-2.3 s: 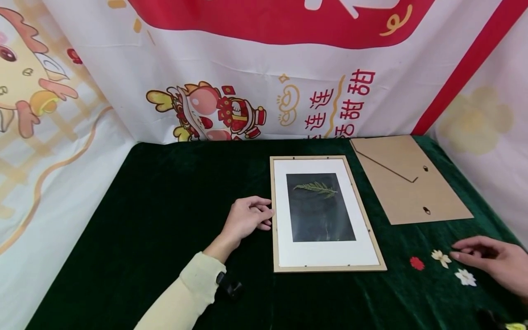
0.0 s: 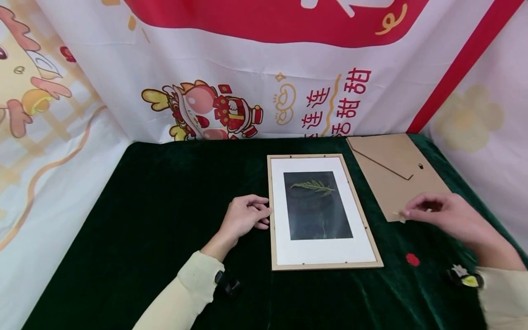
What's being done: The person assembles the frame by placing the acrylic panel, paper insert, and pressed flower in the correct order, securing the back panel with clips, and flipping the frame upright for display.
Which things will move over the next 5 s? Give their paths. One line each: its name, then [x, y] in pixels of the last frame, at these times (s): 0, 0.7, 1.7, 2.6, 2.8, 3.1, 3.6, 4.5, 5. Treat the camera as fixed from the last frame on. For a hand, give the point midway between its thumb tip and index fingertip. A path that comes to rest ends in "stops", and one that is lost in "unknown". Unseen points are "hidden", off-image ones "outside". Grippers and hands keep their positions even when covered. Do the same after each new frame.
beige pressed flower: [401, 215] [339, 204] [312, 210] stops
right hand: [398, 210] [336, 200] [308, 206] [374, 214] [393, 225] [411, 240] [411, 251] stops

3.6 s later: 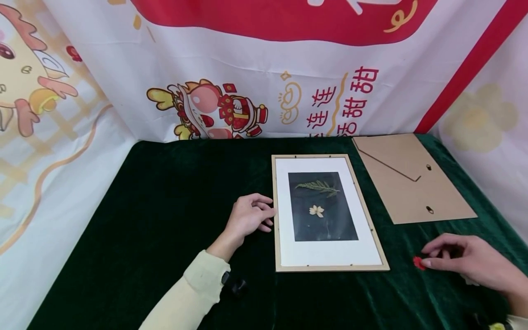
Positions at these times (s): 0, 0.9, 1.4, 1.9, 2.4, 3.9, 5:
red pressed flower: [419, 263] [419, 260] [419, 259] [420, 259] [407, 234] [328, 230] [327, 231]
right hand: [418, 254] [415, 254] [416, 255] [417, 252] [403, 229] [324, 224] [367, 227]

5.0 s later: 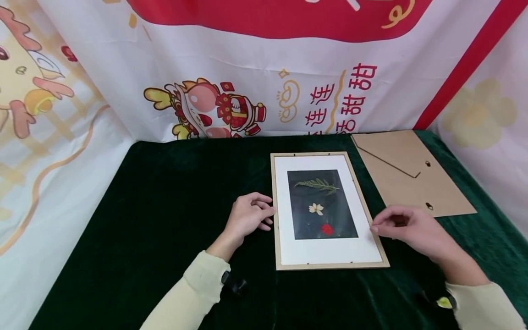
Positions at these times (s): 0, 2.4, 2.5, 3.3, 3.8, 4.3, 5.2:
white pressed flower: hidden [468, 269] [468, 268] [420, 237] [380, 220] [350, 212] [342, 214]
right hand: [367, 224] [464, 260] [464, 259] [413, 228] [373, 212] [343, 206] [347, 196]

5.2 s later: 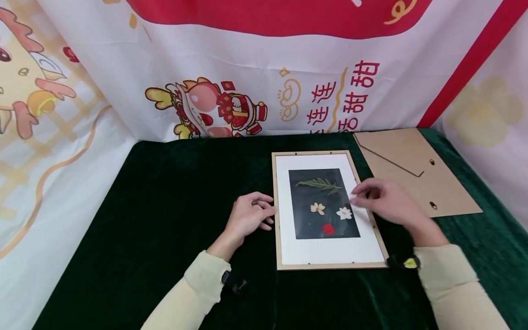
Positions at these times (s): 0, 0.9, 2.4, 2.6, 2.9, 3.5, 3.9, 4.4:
brown frame back panel: [416, 171] [416, 171] [402, 165] [385, 163] [356, 161] [323, 167] [318, 168] [314, 179]
left hand: [271, 205] [271, 205] [270, 193] [274, 182] [285, 167] [276, 165] [267, 163] [267, 163]
right hand: [349, 196] [462, 193] [456, 174] [437, 171] [411, 169] [375, 173] [364, 182] [363, 172]

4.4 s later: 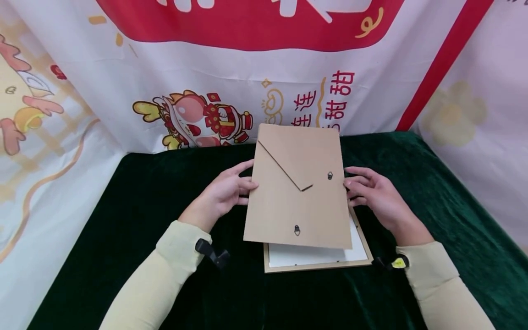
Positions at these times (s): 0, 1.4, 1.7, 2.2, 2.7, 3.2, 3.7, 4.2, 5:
brown frame back panel: [299, 182] [311, 152] [305, 155] [297, 169] [293, 181] [304, 150] [291, 151] [290, 165] [306, 192]
left hand: [253, 169] [258, 169] [249, 164] [234, 163] [229, 163] [227, 152] [257, 155] [252, 161] [257, 172]
right hand: [343, 174] [344, 173] [340, 176] [362, 166] [352, 178] [359, 169] [338, 175] [348, 170] [343, 190]

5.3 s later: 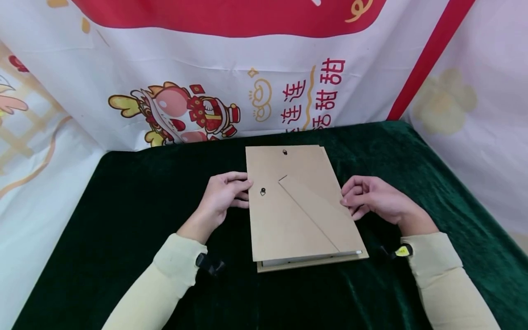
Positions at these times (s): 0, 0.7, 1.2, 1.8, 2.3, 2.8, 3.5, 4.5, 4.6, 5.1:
left hand: [248, 177] [254, 188] [255, 189] [254, 187] [253, 184] [253, 186] [252, 185] [255, 186] [254, 187] [254, 199]

